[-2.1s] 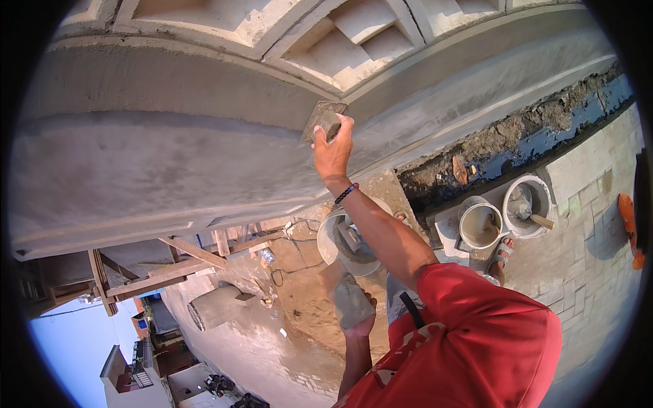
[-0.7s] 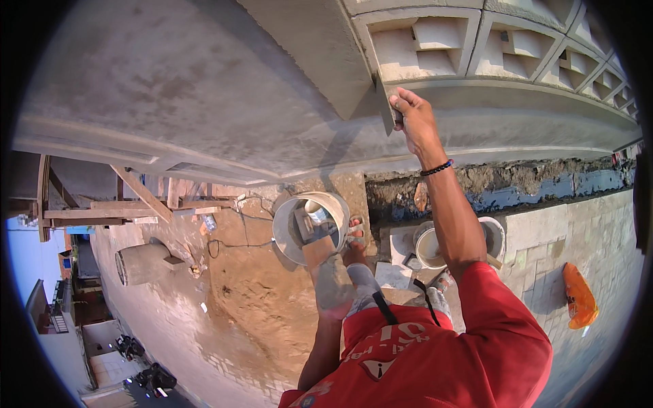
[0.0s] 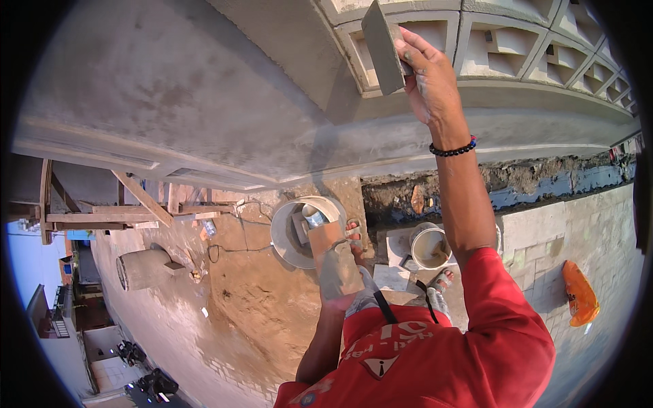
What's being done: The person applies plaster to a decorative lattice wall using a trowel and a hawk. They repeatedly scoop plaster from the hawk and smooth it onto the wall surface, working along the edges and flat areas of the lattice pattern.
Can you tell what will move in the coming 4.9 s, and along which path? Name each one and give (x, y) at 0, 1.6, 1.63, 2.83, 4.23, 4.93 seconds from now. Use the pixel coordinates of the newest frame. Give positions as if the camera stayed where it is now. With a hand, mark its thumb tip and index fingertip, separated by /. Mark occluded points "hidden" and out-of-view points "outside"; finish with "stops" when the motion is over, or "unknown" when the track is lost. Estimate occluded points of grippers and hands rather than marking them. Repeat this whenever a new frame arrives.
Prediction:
small wooden plastering trowel: (384, 48) (441, 229) (451, 239) (438, 262) (374, 112) (393, 108)
orange hawk board with plaster: (335, 261) (360, 241) (367, 241) (381, 231) (331, 253) (336, 251)
left hand: (330, 258)/(347, 247) (351, 252)/(361, 235) (353, 251)/(364, 233) (365, 238)/(380, 228) (324, 256)/(335, 244) (329, 251)/(345, 237)
right hand: (398, 42)/(394, 31) (457, 221)/(431, 203) (460, 225)/(435, 208) (451, 249)/(430, 235) (376, 103)/(379, 95) (403, 107)/(401, 98)

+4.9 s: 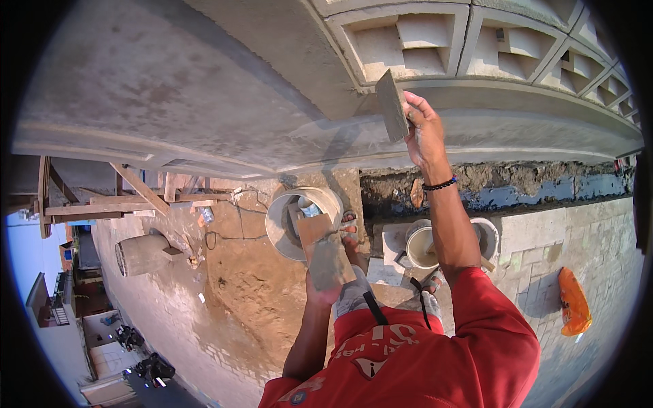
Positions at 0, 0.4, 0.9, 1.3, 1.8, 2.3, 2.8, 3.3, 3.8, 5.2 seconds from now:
small wooden plastering trowel: (392, 105) (379, 106) (372, 99) (368, 78) (386, 81) (375, 99) (350, 15) (363, 118) (319, 101) (325, 62)
orange hawk board with plaster: (325, 252) (327, 251) (331, 247) (333, 243) (330, 246) (329, 246) (333, 245) (305, 254) stops
left hand: (318, 251)/(336, 237) (319, 251)/(336, 236) (319, 249)/(337, 237) (320, 247)/(340, 235) (321, 251)/(339, 238) (320, 251)/(335, 237) (321, 251)/(334, 238) (294, 256)/(307, 247) (298, 253)/(310, 244) (291, 258)/(307, 248)
right hand: (402, 105)/(401, 94) (389, 104)/(389, 96) (378, 94)/(381, 86) (377, 70)/(379, 61) (397, 74)/(399, 63) (380, 90)/(384, 83) (365, 6)/outside (372, 120)/(371, 114) (325, 105)/(327, 100) (320, 72)/(343, 67)

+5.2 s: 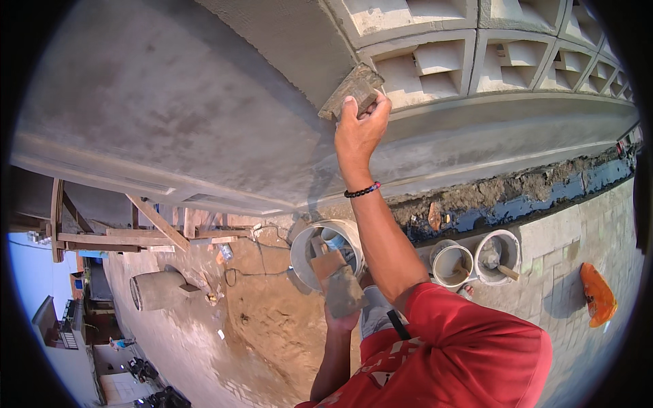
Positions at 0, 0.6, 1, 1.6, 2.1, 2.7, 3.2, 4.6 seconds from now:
small wooden plastering trowel: (351, 93) (404, 99) (399, 108) (375, 72) (392, 105) (320, 118) (340, 142) (392, 125)
orange hawk board with plaster: (337, 284) (353, 280) (357, 278) (365, 271) (359, 272) (335, 283) (330, 292) (354, 284)
left hand: (324, 287)/(339, 276) (343, 283)/(357, 269) (349, 286)/(362, 273) (354, 282)/(365, 264) (350, 276)/(362, 264) (324, 283)/(335, 272) (320, 288)/(332, 280) (346, 291)/(356, 282)
right hand: (348, 103)/(368, 97) (413, 105)/(414, 85) (408, 105)/(410, 95) (383, 58)/(388, 50) (390, 107)/(401, 92) (317, 125)/(339, 115) (343, 147)/(355, 127) (400, 126)/(396, 103)

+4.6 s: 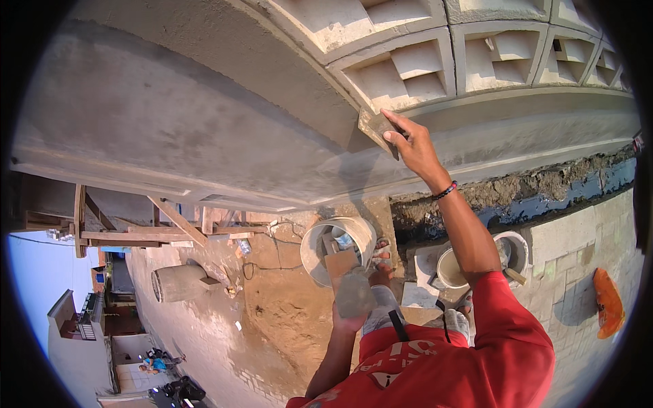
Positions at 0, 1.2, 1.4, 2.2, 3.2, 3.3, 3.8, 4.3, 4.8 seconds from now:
small wooden plastering trowel: (377, 132) (370, 108) (367, 111) (337, 80) (362, 111) (347, 89) (368, 111) (371, 117) (319, 80)
orange hawk board with plaster: (349, 283) (351, 283) (347, 285) (343, 286) (352, 283) (353, 283) (361, 279) (365, 281) (350, 275)
left hand: (342, 288)/(351, 281) (341, 288)/(351, 279) (340, 287)/(351, 278) (335, 287)/(345, 281) (348, 284)/(360, 274) (347, 283)/(360, 272) (348, 283)/(366, 270) (351, 284)/(370, 271) (342, 274)/(358, 261)
right hand: (385, 132)/(380, 110) (382, 112)/(372, 92) (379, 115)/(368, 94) (347, 85)/(337, 62) (373, 108)/(363, 85) (361, 91)/(351, 66) (374, 106)/(367, 83) (377, 117)/(373, 95) (332, 98)/(325, 69)

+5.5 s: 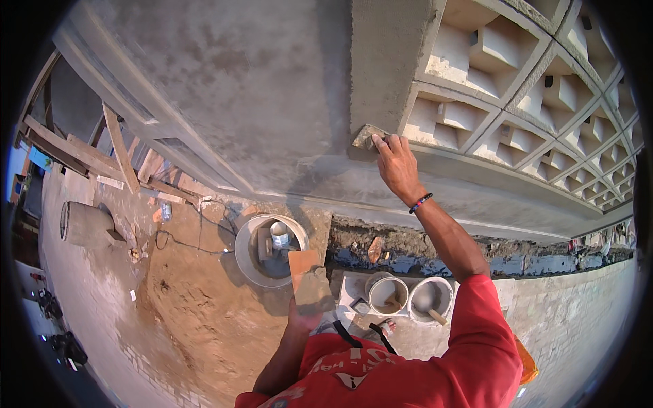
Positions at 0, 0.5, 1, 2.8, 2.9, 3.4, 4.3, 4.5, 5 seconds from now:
small wooden plastering trowel: (369, 139) (363, 166) (428, 290) (401, 308) (393, 310) (374, 294) (467, 299) (460, 306) (450, 302)
orange hawk board with plaster: (311, 283) (309, 286) (359, 287) (350, 316) (345, 325) (317, 312) (403, 276) (413, 279) (419, 282)
left hand: (302, 286)/(314, 276) (298, 290)/(313, 282) (340, 289)/(358, 284) (347, 319)/(363, 316) (341, 322)/(357, 318) (309, 314)/(325, 312) (385, 284)/(404, 272) (400, 285)/(416, 269) (405, 285)/(418, 269)
right hand: (387, 150)/(378, 130) (376, 179)/(369, 163) (431, 290)/(432, 278) (406, 308)/(402, 306) (399, 306)/(397, 304) (377, 289)/(377, 290) (482, 306)/(478, 279) (475, 313)/(472, 284) (461, 308)/(460, 282)

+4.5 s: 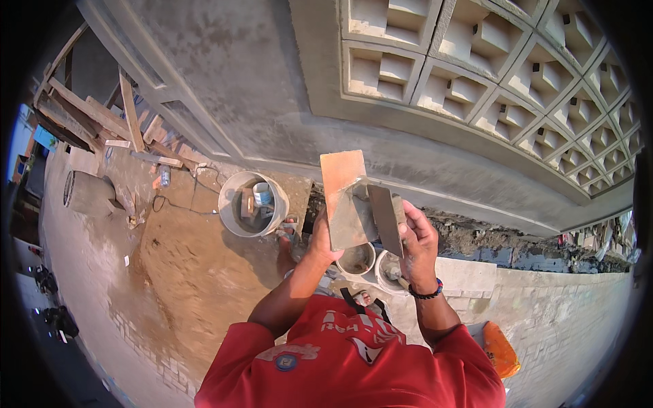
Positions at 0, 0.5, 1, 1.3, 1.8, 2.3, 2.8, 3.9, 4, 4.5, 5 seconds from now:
small wooden plastering trowel: (387, 219) (380, 219) (376, 233) (380, 228) (375, 222) (404, 209) (382, 226) outside outside (353, 31) (338, 16)
orange hawk board with plaster: (348, 199) (354, 203) (358, 197) (355, 194) (351, 191) (349, 198) (353, 198) (263, 211) (262, 211) (270, 206) (269, 213)
left hand: (333, 199)/(353, 193) (338, 201)/(356, 194) (345, 196)/(359, 196) (345, 192)/(358, 192) (344, 191)/(359, 191) (340, 197)/(357, 194) (344, 197)/(358, 197) (251, 211)/(266, 206) (250, 213)/(264, 208) (252, 203)/(282, 198) (261, 211)/(279, 205)
right hand: (401, 225)/(401, 202) (390, 224)/(392, 203) (388, 235)/(383, 218) (398, 234)/(384, 220) (390, 224)/(385, 207) (414, 210)/(408, 194) (394, 224)/(387, 211) (355, 2)/outside outside (360, 36)/(365, 22) (348, 21)/(354, 5)

